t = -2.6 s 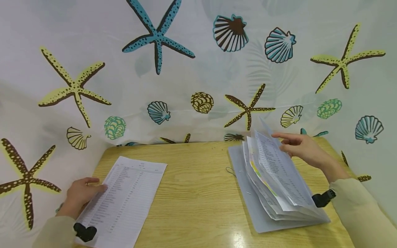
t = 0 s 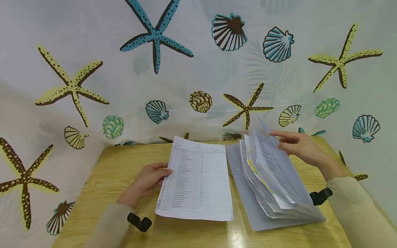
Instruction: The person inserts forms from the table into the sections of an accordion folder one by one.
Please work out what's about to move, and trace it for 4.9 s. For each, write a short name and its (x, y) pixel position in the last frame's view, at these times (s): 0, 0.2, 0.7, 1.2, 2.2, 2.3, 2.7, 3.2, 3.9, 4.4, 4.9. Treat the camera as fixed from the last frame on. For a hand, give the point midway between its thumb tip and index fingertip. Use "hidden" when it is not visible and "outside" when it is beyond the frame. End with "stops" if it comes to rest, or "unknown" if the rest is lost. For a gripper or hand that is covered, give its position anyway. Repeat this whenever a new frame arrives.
white printed form: (196, 180) (201, 179) (211, 179) (213, 174) (219, 181) (222, 181) (226, 182) (233, 185) (238, 187) stops
left hand: (165, 162) (169, 162) (176, 160) (178, 158) (184, 159) (186, 159) (189, 162) (195, 166) (203, 169) (207, 170) (210, 169)

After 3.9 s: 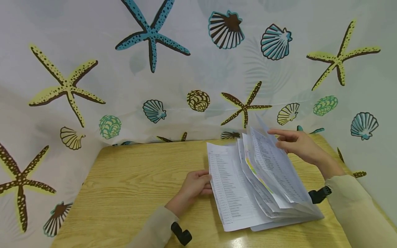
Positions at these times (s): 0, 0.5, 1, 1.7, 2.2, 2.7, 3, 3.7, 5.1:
white printed form: (237, 186) (239, 187) (240, 187) (240, 188) (241, 188) (241, 189) (242, 189) (245, 193) (245, 194)
left hand: (201, 168) (205, 169) (208, 169) (213, 168) (216, 168) (218, 168) stops

